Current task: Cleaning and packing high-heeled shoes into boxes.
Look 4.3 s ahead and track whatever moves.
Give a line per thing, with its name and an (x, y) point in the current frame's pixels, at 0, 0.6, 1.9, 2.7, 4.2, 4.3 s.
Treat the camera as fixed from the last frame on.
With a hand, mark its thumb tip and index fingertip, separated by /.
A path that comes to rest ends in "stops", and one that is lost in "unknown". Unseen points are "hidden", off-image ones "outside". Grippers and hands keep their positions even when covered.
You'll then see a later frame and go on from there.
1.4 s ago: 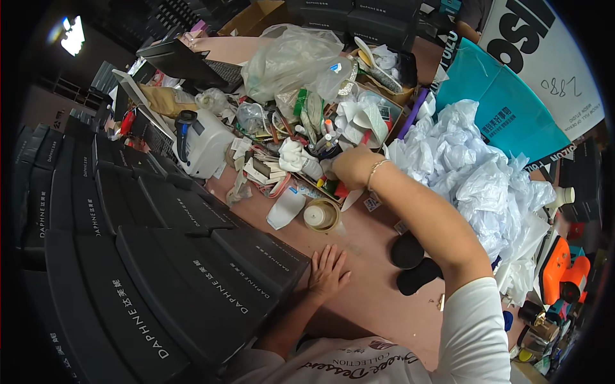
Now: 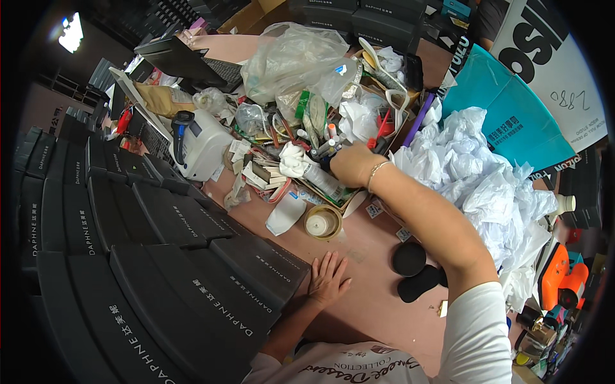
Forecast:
small clear bottle with green label: hidden hidden hidden (423, 337) (399, 356) (403, 355)
long red brush: (382, 130) (357, 165) stops
right hand: (345, 173)/(345, 173) (302, 178)/(298, 168) (333, 123)/(332, 123) (442, 329)/(442, 315) (413, 368)/(417, 362) (414, 367)/(418, 361)

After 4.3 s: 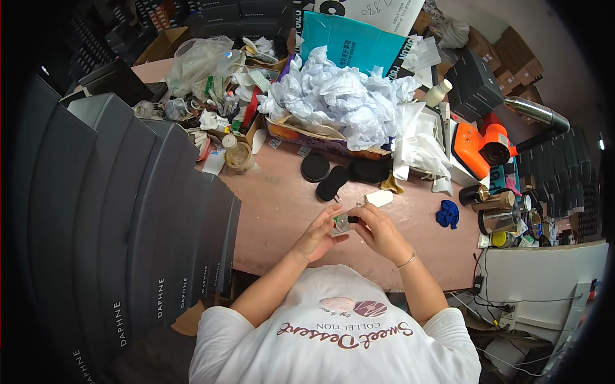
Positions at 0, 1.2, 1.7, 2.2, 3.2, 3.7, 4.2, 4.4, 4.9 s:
small clear bottle with green label: (339, 224) (300, 181) (300, 200) (312, 217) (351, 223) (349, 233) (365, 241) (375, 240) (378, 212)
small black bottle cap: (353, 220) hidden (331, 171) (359, 214) stops
round black sponge: (314, 168) (314, 168) (314, 168) (314, 168) (314, 178) (317, 218) (324, 235) (335, 234) (344, 204)
left hand: (329, 213)/(340, 212) (294, 170)/(302, 180) (294, 187)/(303, 197) (310, 204)/(316, 213) (317, 196)/(309, 155) (284, 206)/(299, 197) (303, 214)/(330, 216) (318, 213)/(344, 218) (326, 183)/(350, 186)
right hand: (355, 226)/(352, 215) (320, 164)/(317, 157) (331, 180)/(330, 174) (355, 212)/(358, 211) (343, 230)/(346, 215) (336, 248)/(340, 227) (355, 254)/(361, 231) (368, 253)/(371, 229) (374, 218)/(371, 199)

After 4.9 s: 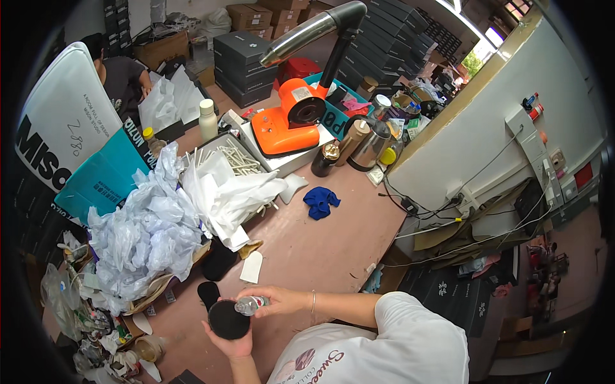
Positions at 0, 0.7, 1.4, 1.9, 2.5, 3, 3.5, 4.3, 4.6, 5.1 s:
small clear bottle with green label: (253, 304) (269, 321) (259, 352) (259, 347) (277, 356) (273, 347) (279, 357) (277, 360) (270, 351) (268, 344)
round black sponge: (229, 320) (245, 333) (252, 348) (259, 345) stops
left hand: (201, 321)/(217, 301) (217, 339)/(231, 319) (229, 350)/(240, 332) (235, 349)/(247, 332) stops
right hand: (255, 316)/(238, 300) (271, 332)/(262, 317) (267, 359)/(253, 347) (265, 356)/(253, 341) (282, 362)/(270, 348) (279, 354)/(266, 341) (285, 361)/(272, 351) (283, 365)/(268, 354) (279, 357)/(268, 346) (276, 350)/(266, 341)

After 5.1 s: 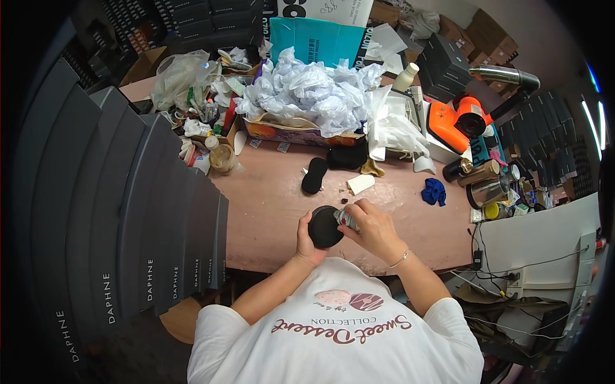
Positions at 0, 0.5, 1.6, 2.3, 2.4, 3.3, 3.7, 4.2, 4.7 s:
small clear bottle with green label: (346, 219) (348, 220) (335, 235) (347, 222) (338, 224) (332, 233) (333, 229) (348, 232) (344, 232)
right hand: (344, 230)/(349, 214) (344, 229)/(351, 213) (333, 247)/(336, 227) (343, 232)/(349, 213) (335, 234)/(340, 216) (331, 243)/(331, 224) (330, 240)/(333, 220) (345, 242)/(349, 224) (342, 239)/(347, 224)

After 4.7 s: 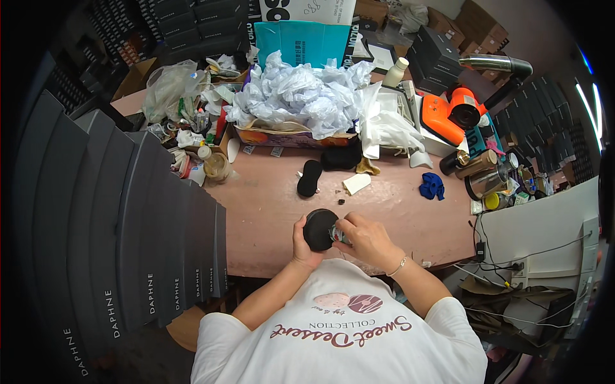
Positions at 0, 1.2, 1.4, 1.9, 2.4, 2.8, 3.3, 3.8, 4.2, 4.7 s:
small clear bottle with green label: (339, 234) (352, 223) (370, 220) (325, 221) (290, 220) (290, 212) (275, 211) (304, 216) (330, 218) (331, 218)
round black sponge: (320, 229) (308, 223) (291, 218) stops
peanut-shaped black sponge: (308, 179) (308, 179) (308, 179) (308, 179) (307, 182) (303, 197) (320, 200) (323, 176) stops
left hand: (302, 215)/(325, 212) (289, 210)/(309, 207) (276, 207)/(289, 204) (331, 232)/(320, 209) (303, 223)/(294, 210) (302, 214)/(293, 197) (285, 210)/(275, 203) (309, 221)/(293, 196) (308, 237)/(302, 218) (333, 224)/(329, 207)
right hand: (339, 241)/(342, 225) (360, 226)/(347, 214) (375, 224)/(365, 209) (324, 232)/(323, 213) (310, 185)/(299, 179) (311, 205)/(298, 178) (317, 198)/(316, 181) (300, 229)/(300, 202) (327, 227)/(330, 208) (338, 207)/(346, 204)

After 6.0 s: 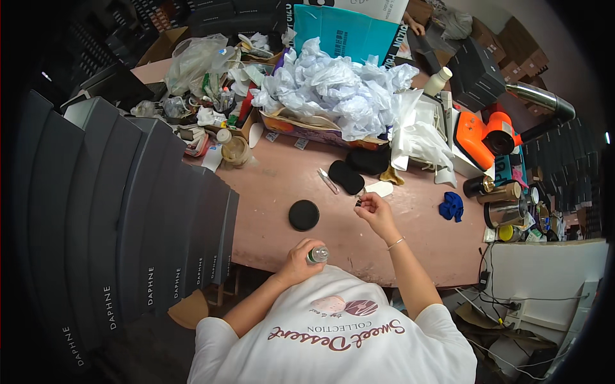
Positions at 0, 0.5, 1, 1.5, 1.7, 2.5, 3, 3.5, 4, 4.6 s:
small clear bottle with green label: (317, 255) (313, 254) (308, 261) (310, 242) (317, 230) (325, 240) (325, 236) (315, 221) (301, 207) (230, 117)
small black bottle cap: (358, 204) (335, 174) (312, 213) (329, 207) (341, 213) (335, 238) (336, 239) (321, 216) (305, 196) hidden
left hand: (323, 262)/(323, 245) (319, 260)/(317, 242) (314, 268)/(311, 249) (319, 249)/(312, 229) (325, 239)/(319, 216) (336, 250)/(333, 225) (335, 244)/(332, 221) (323, 230)/(319, 207) (315, 215)/(307, 189) (281, 199)/(271, 183)
right hand: (356, 209)/(360, 202) (335, 183)/(337, 174) (316, 218)/(314, 211) (338, 204)/(329, 203) (350, 212)/(340, 208) (339, 243)/(342, 228) (338, 244)/(343, 229) (330, 226)/(327, 210) (314, 207)/(309, 195) (234, 114)/(234, 107)

